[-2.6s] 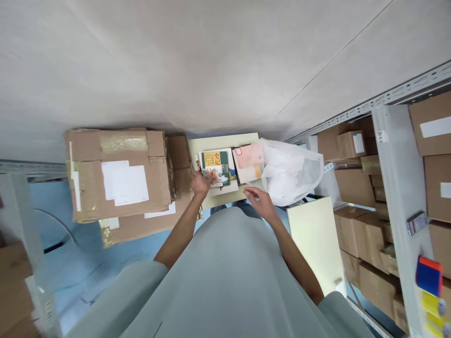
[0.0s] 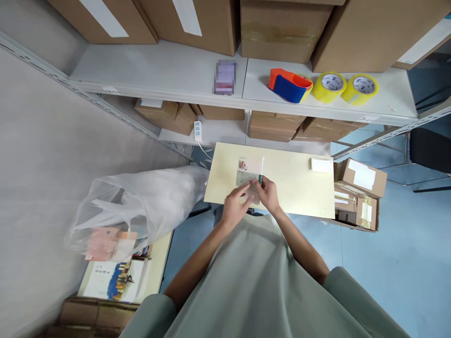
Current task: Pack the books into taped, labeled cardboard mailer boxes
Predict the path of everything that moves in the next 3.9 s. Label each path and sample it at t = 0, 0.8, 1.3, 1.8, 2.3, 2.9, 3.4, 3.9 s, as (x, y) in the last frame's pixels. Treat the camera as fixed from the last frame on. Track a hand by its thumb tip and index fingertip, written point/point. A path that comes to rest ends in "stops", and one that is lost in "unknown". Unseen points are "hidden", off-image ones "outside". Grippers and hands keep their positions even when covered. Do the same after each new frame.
green and yellow paperback book: (250, 178) (244, 178) (249, 183) (244, 185) (242, 192) (239, 190) (232, 184) (240, 185)
left hand: (253, 193)/(251, 181) (236, 185)/(236, 182) (249, 194)/(243, 182) (233, 192)/(229, 184) (223, 195)/(223, 196) (220, 200)/(220, 188) (216, 187)/(213, 200) (207, 178)/(218, 188)
right hand: (251, 178)/(254, 187) (257, 178)/(254, 172) (256, 185)/(252, 187) (258, 189)/(251, 185) (256, 194)/(249, 188) (257, 193)/(252, 187) (245, 184)/(253, 192) (255, 176)/(251, 183)

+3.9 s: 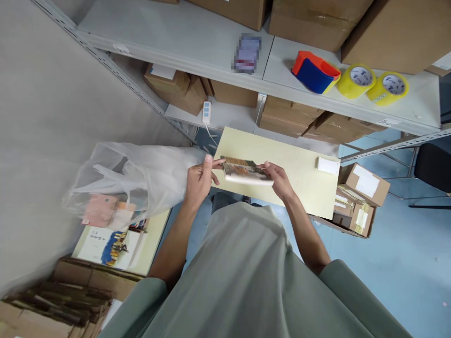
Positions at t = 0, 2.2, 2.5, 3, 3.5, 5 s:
green and yellow paperback book: (247, 171) (235, 159) (234, 148) stops
left hand: (217, 157)/(225, 169) (225, 158)/(225, 152) (216, 149)/(218, 147) (125, 182)/(135, 180) (124, 185)/(106, 176) (118, 202)/(129, 193)
right hand: (265, 162)/(258, 170) (241, 157)/(243, 159) (236, 152)/(239, 154) (176, 164)/(185, 166) (118, 184)/(122, 185) (139, 176)/(139, 177)

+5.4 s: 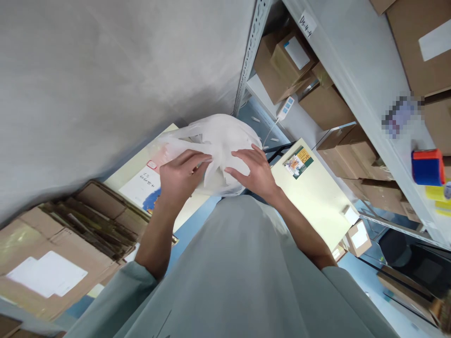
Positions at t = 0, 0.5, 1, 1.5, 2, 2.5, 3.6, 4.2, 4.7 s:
white foam wrapping sheet: (220, 158) (226, 134) (292, 110) (329, 167) (354, 204) (324, 205) (316, 199) (311, 200) (318, 199)
left hand: (207, 158)/(210, 159) (221, 161)/(209, 129) (251, 142)/(248, 119) (316, 142)/(304, 144) (340, 184)/(334, 177) (313, 177)/(312, 174) (303, 201)/(304, 185) (293, 199)/(301, 180) (290, 170)/(290, 161)
right hand: (224, 168)/(225, 155) (250, 142)/(247, 136) (316, 143)/(311, 142) (382, 185)/(366, 179) (383, 215)/(373, 214) (345, 220)/(336, 219) (305, 198)/(308, 189) (317, 214)/(325, 211) (295, 193)/(301, 182)

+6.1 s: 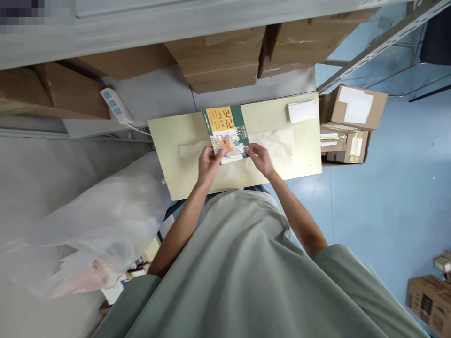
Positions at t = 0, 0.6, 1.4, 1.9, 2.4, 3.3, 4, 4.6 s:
green and yellow paperback book: (227, 133) (262, 150) (261, 150) (260, 150) (260, 151) (254, 150) (234, 156) (231, 156)
white foam wrapping sheet: (238, 163) (238, 163) (238, 153) (229, 155) (227, 158) (218, 158) (204, 163) (205, 155)
left hand: (223, 148)/(218, 154) (253, 166)/(251, 166) (250, 166)/(250, 166) (248, 164)/(247, 161) (256, 162)/(248, 157) (263, 167)/(257, 161) (241, 176)/(236, 173) (221, 169)/(218, 156)
right hand: (245, 147)/(244, 151) (270, 162)/(273, 164) (283, 149)/(285, 154) (261, 154)/(259, 155) (267, 146)/(271, 140) (257, 136)/(259, 128) (234, 145)/(233, 136) (223, 145)/(222, 137)

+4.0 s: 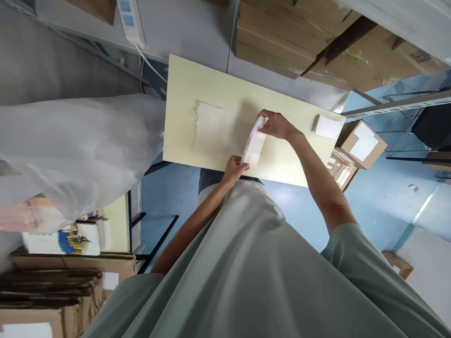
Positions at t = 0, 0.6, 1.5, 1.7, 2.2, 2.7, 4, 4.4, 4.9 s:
green and yellow paperback book: (254, 142) (246, 140) (256, 141) (252, 140) (229, 136) hidden (195, 110) stops
white foam wrapping sheet: (227, 134) (225, 127) (240, 134) (235, 133) (225, 132) hidden (195, 109) stops
left hand: (248, 164)/(244, 159) (231, 149)/(232, 134) (240, 150)/(243, 135) (238, 149)/(242, 135) (210, 148)/(209, 125) (206, 148)/(202, 131) (178, 120)/(179, 116) (165, 143)/(165, 135) (140, 209)/(142, 200)
right hand: (256, 131)/(257, 121) (242, 125)/(242, 118) (267, 144)/(267, 150) (259, 145)/(262, 150) (213, 141)/(221, 145) unknown

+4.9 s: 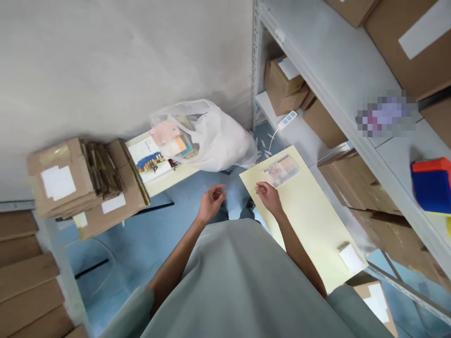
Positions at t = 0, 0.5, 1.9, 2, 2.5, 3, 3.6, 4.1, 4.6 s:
small cardboard mailer box with white labels: (58, 178) (58, 178) (58, 179) (57, 178) outside (136, 192) (269, 210) (308, 221) (304, 218)
left hand: (226, 192)/(226, 187) (174, 212)/(179, 204) (66, 203)/(72, 185) (61, 203)/(71, 186) outside (71, 215)/(103, 200) (239, 204)/(242, 194) (291, 206)/(296, 202) (289, 204)/(288, 201)
right hand: (256, 187)/(255, 186) (214, 206)/(215, 204) (113, 239)/(125, 232) (109, 241)/(120, 234) (111, 234)/(125, 225) (174, 224)/(193, 213) (295, 246)/(293, 236) (323, 248)/(318, 241) (325, 246)/(312, 236)

